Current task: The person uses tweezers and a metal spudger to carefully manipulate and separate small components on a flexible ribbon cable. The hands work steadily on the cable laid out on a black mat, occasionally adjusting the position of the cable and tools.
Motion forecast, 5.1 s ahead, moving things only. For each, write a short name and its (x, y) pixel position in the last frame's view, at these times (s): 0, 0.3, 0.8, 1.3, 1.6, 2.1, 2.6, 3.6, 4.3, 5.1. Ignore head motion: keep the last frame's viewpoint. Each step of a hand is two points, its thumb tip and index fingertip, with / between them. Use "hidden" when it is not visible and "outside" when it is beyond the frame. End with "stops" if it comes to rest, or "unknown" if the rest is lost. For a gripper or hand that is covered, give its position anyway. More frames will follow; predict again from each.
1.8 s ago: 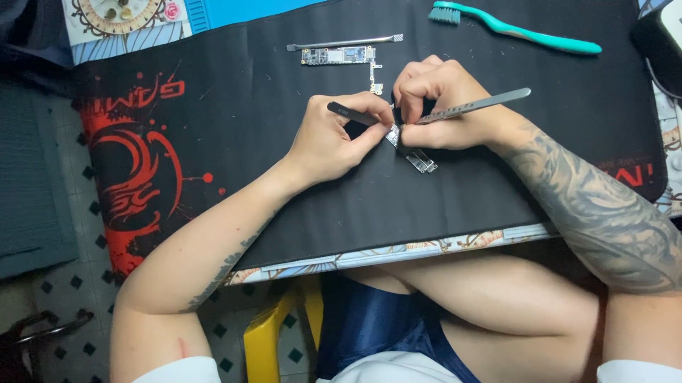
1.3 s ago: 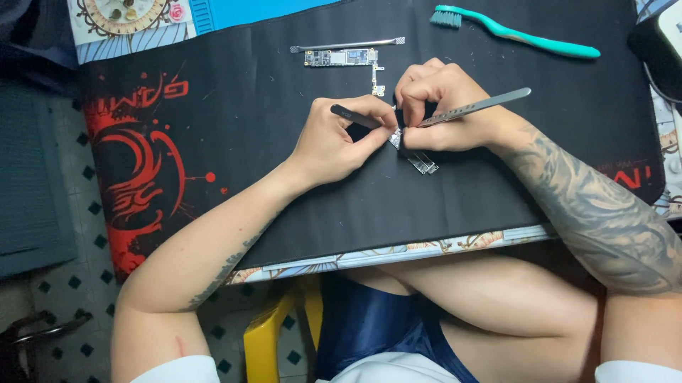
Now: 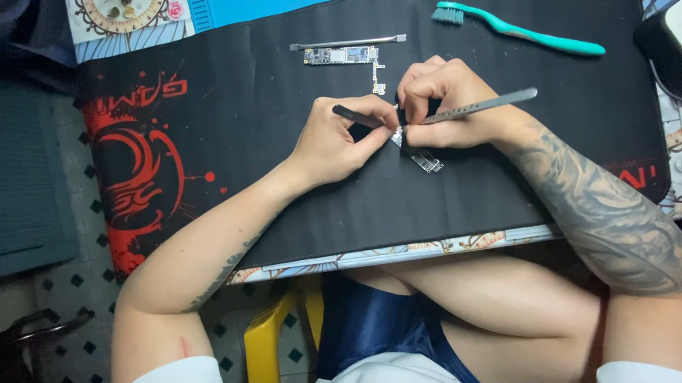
black tweezers: (362, 119) (362, 119) (361, 118) (362, 118) (361, 119) (361, 120) (361, 119) (362, 119) (361, 116) (384, 128)
silver perforated tweezers: (471, 109) (471, 108) (471, 109) (471, 108) (473, 104) (473, 105) (474, 104) (473, 106) (476, 169) (516, 154)
narrow silver phone circuit board: (415, 151) (415, 151) (415, 151) (416, 150) (417, 150) (417, 151) (417, 150) (417, 151) (411, 149) (426, 137)
L-shaped phone circuit board with gold contacts: (343, 55) (343, 55) (343, 55) (343, 55) (343, 55) (343, 55) (343, 55) (343, 55) (331, 67) (326, 70)
left hand: (388, 123)/(393, 131) (386, 125)/(393, 130) (387, 126)/(394, 131) (388, 125)/(394, 131) (389, 124)/(393, 130) (387, 126)/(394, 131) (387, 126)/(394, 131) (389, 126)/(393, 131) (398, 118)/(395, 113) (416, 129)/(421, 132)
right hand: (410, 137)/(427, 132) (409, 137)/(433, 131) (408, 136)/(429, 130) (411, 136)/(429, 130) (412, 137)/(433, 128) (410, 138)/(434, 132) (409, 137)/(431, 128) (408, 143)/(430, 135) (428, 153)/(421, 151) (468, 118)/(448, 115)

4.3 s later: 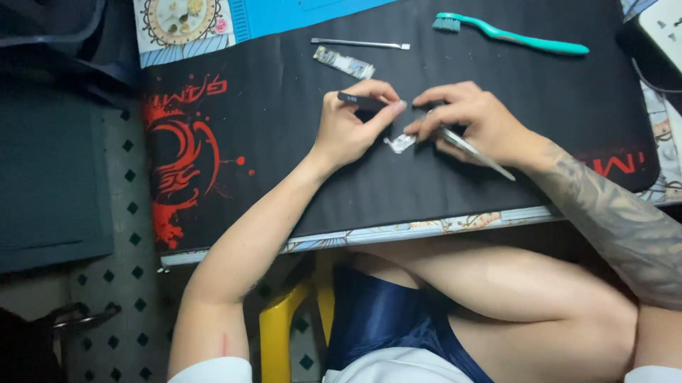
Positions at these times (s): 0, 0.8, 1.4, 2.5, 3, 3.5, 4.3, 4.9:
black tweezers: (369, 103) (388, 112) (398, 119) stops
silver perforated tweezers: (471, 151) (505, 136) (495, 134) stops
narrow silver phone circuit board: (413, 135) (424, 120) (421, 118) stops
left hand: (400, 104)/(398, 100) (416, 113)/(420, 115) (416, 124)/(421, 126) stops
right hand: (429, 139)/(422, 136) (462, 105)/(446, 103) (445, 136)/(457, 138) (438, 135)/(460, 138) (440, 141)/(460, 140) (441, 144)/(463, 143) (436, 135)/(457, 138) (438, 145)/(462, 144)

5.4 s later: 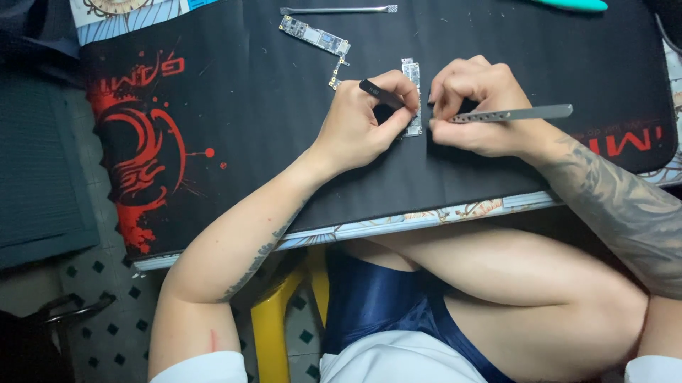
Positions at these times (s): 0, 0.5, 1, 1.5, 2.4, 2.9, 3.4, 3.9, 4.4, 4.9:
right hand: (434, 125)/(462, 124) (434, 125)/(462, 124) (433, 126)/(462, 125) (432, 124)/(456, 124) (430, 111)/(449, 114) (432, 109)/(448, 114) (428, 114)/(449, 119) (430, 114)/(452, 119) (431, 120)/(453, 125) (432, 126)/(456, 129)

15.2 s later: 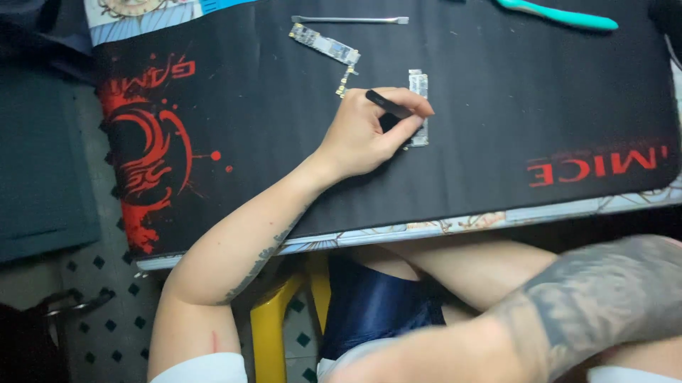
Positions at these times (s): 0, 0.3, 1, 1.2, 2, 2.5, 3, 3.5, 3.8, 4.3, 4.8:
black tweezers: (393, 107) (387, 108) (378, 93) (347, 82) (323, 73) (322, 79) (336, 102) (341, 99) (341, 98) (341, 95) (338, 91)
silver perforated tweezers: hidden hidden hidden (450, 145) (461, 69) (446, 64) (454, 84) (448, 86) (444, 90) stops
narrow silver phone circuit board: (420, 109) (410, 106) (412, 100) (416, 106) (364, 95) stops
left hand: (418, 115)/(429, 111) (413, 113)/(427, 111) (412, 100)/(417, 102) (384, 79)/(389, 77) (368, 64)/(368, 60) (355, 83)/(358, 87) (367, 108)/(371, 109) (365, 106)/(368, 112) (365, 108)/(368, 111) (365, 106)/(368, 110) (364, 101)/(367, 103)

